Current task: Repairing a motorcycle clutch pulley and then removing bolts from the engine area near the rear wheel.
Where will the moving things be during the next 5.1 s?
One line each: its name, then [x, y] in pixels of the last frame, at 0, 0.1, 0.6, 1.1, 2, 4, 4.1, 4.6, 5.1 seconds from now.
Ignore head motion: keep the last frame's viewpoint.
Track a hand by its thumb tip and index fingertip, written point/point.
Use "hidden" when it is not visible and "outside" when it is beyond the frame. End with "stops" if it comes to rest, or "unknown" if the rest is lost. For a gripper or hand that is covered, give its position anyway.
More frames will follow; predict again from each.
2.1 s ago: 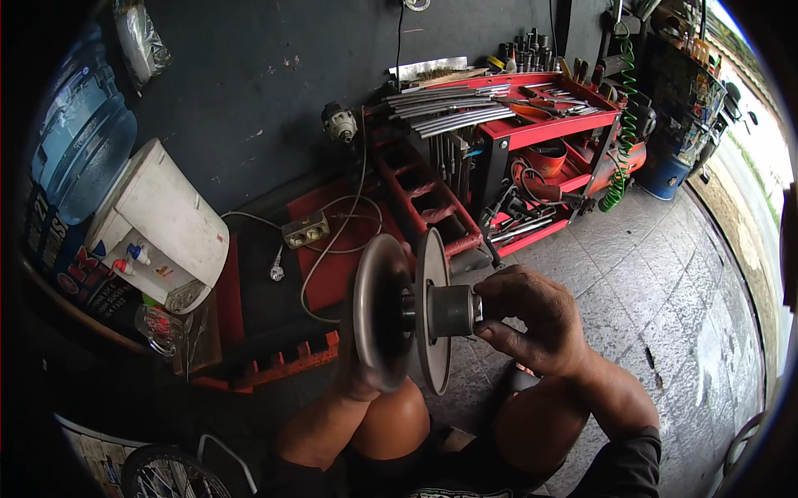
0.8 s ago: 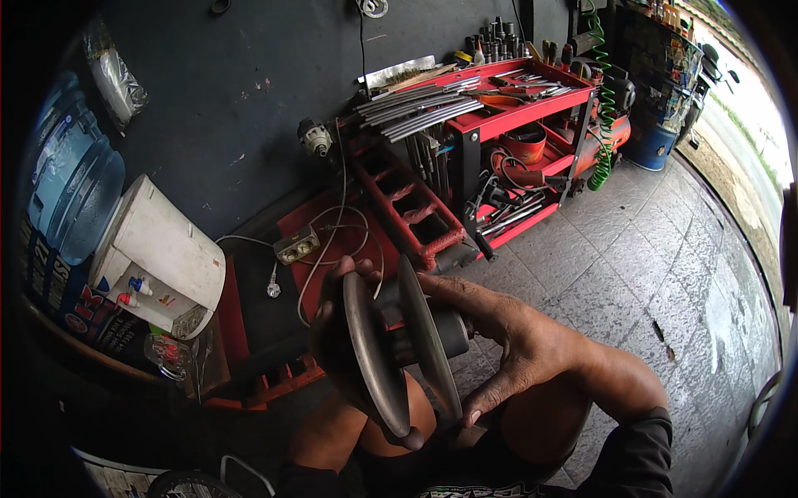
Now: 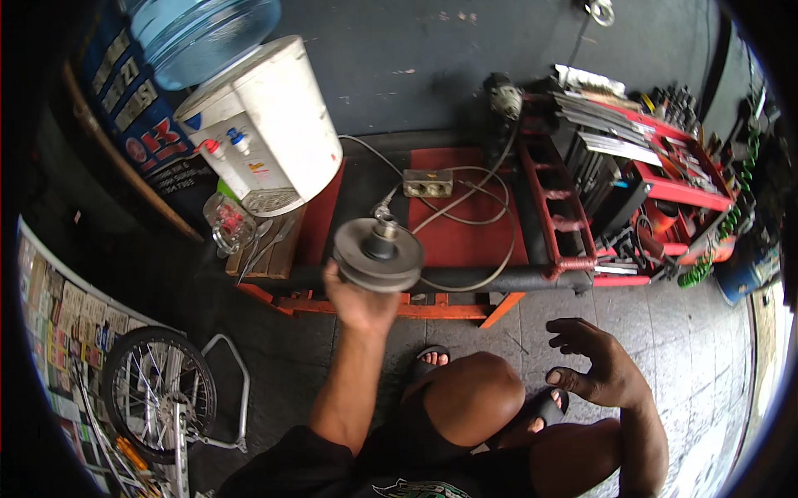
metal clutch pulley assembly: [378, 254] [366, 239] [352, 243] hidden hidden hidden hidden hidden hidden
left hand: [332, 259]/[364, 228] [323, 253]/[346, 227] [332, 282]/[323, 286] [602, 331]/[585, 334] unknown
right hand: [549, 377]/[557, 321] [544, 383]/[547, 329] [609, 342]/[604, 338] [626, 363]/[608, 379] unknown

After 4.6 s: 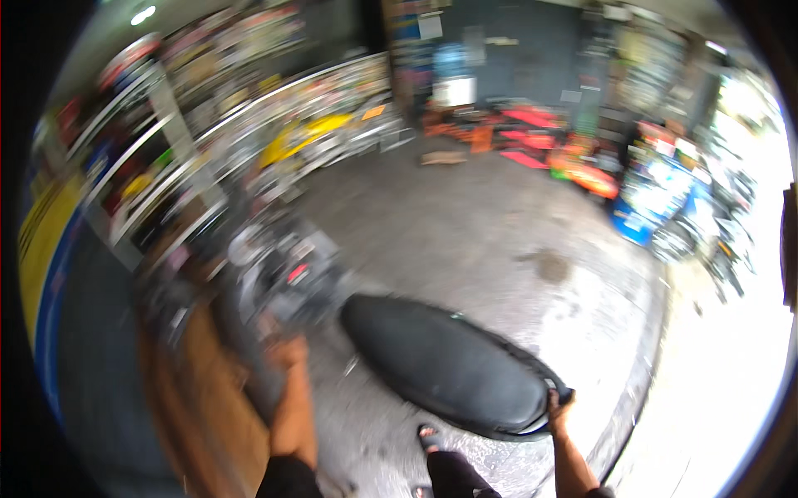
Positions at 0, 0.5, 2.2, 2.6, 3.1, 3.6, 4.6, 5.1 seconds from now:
black Honda scooter: [387, 339] [386, 340] [451, 357] [500, 373] [535, 378] [554, 381] [563, 387] [556, 376]
left hand: [300, 335]/[273, 338] [221, 299]/[206, 298] [269, 351]/[259, 334] [403, 416]/[361, 413] [523, 410]/[483, 421] [528, 452]/[507, 451] [520, 446]/[507, 434] [491, 420]/[472, 407]
right hand: [553, 393]/[567, 390] [542, 413]/[561, 418] [638, 389]/[632, 406] [663, 395]/[662, 405] [686, 392]/[683, 406] [681, 403]/[676, 414] [699, 450]/[690, 458] [693, 454]/[686, 459]

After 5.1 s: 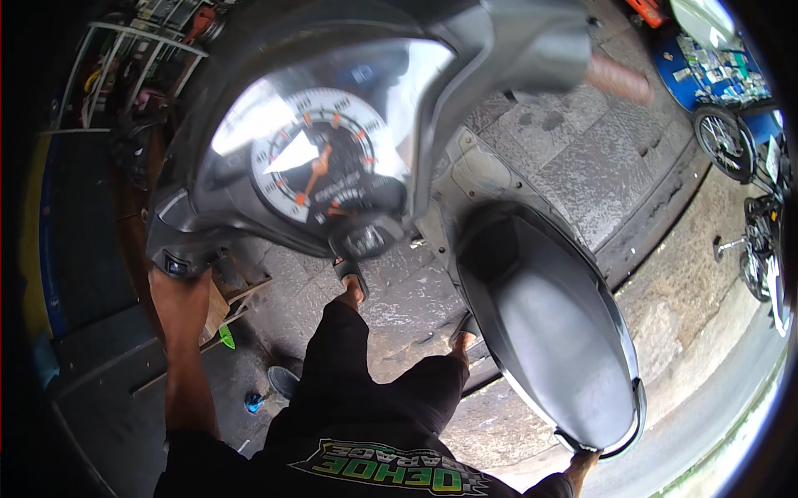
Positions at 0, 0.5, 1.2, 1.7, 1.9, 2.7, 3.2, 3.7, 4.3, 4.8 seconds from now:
black Honda scooter: [480, 212] [450, 187] [466, 170] [474, 192] [471, 180] [443, 142] [469, 161] [508, 194] [540, 261] [520, 216]
left hand: [201, 265]/[177, 243] [183, 114]/[175, 116] [205, 54]/[197, 49] [200, 46]/[192, 36] [195, 41]/[188, 32] [185, 79]/[171, 71] [209, 102]/[214, 95] [237, 115]/[238, 102] outside [197, 98]/[212, 94]
right hand: [604, 442]/[598, 437] [590, 405]/[593, 410] [612, 390]/[605, 393] [615, 386]/[606, 393] [618, 384]/[608, 392] [613, 388]/[591, 379] [606, 417]/[583, 399] [636, 434]/[611, 424] [630, 440]/[610, 420] [633, 429]/[620, 410]

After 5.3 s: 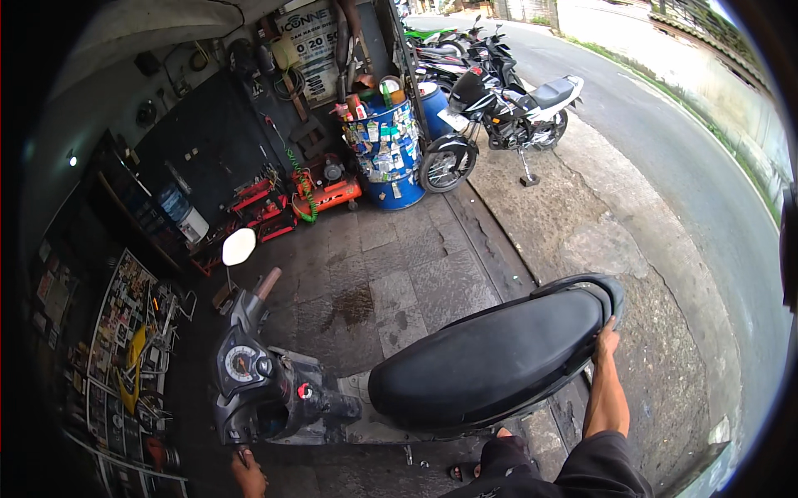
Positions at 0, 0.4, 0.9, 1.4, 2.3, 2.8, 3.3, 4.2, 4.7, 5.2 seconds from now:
black Honda scooter: [399, 388] [407, 381] [420, 383] [405, 392] [323, 385] [312, 397] stops
left hand: [246, 452]/[246, 453] [246, 451]/[240, 450] [245, 448]/[231, 439] [265, 437]/[235, 435] [287, 472]/[296, 473] outside [204, 462]/[206, 465] [183, 354]/[183, 357] [190, 375]/[190, 378] [186, 371]/[185, 374]
right hand: [612, 314]/[599, 330] [608, 321]/[604, 338] [596, 307]/[594, 322] [602, 364]/[601, 376] [396, 461]/[401, 462] [313, 466]/[317, 470] [267, 445]/[269, 445] [209, 438]/[210, 442] [238, 357]/[246, 359] [222, 386]/[229, 388]

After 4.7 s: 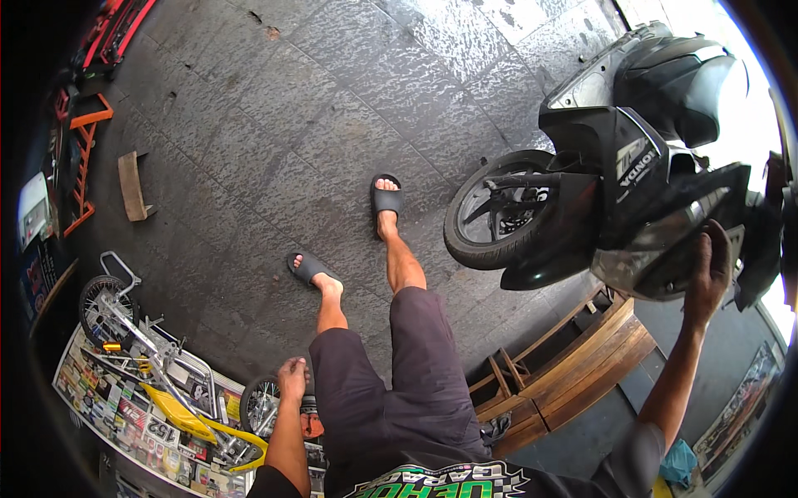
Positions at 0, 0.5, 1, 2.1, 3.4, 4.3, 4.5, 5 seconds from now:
left hand: [301, 359]/[304, 360] [299, 369]/[302, 370] [283, 356]/[285, 359] [307, 347]/[309, 349] [81, 104]/[86, 104] [86, 86]/[92, 86] [79, 88]/[84, 84] [91, 110]/[96, 108]
right hand: [707, 237]/[709, 223] [521, 308]/[524, 293] unknown

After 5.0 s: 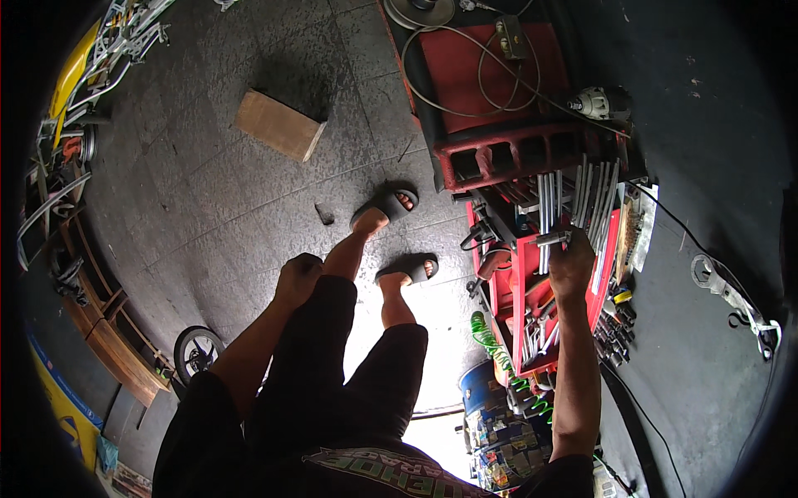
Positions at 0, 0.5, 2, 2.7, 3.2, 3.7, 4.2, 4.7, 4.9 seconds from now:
T-handle socket wrench: [555, 238] [549, 238] [434, 494] [400, 451] [360, 455] [425, 460] [403, 484] [376, 456] [368, 443]
T-handle socket wrench: hidden hidden [458, 460] [387, 452] [352, 453] [411, 461] [396, 481] hidden hidden
orange-handled pliers: [552, 272] [552, 272] [552, 272] [552, 272] [512, 368] [472, 437] [400, 480] [375, 454] hidden
left hand: [320, 266]/[319, 265] [330, 266]/[327, 264] [466, 424]/[489, 419] [506, 340]/[516, 329] [507, 175]/[516, 164] [468, 443]/[471, 428] [431, 493]/[435, 489] outside outside
right hand: [558, 234]/[561, 229] [551, 240]/[554, 239] [440, 487]/[449, 489] [429, 456]/[418, 456] [384, 454]/[374, 454] [441, 465]/[433, 449] [411, 482]/[408, 477] [382, 453]/[379, 449] [374, 438]/[373, 437]

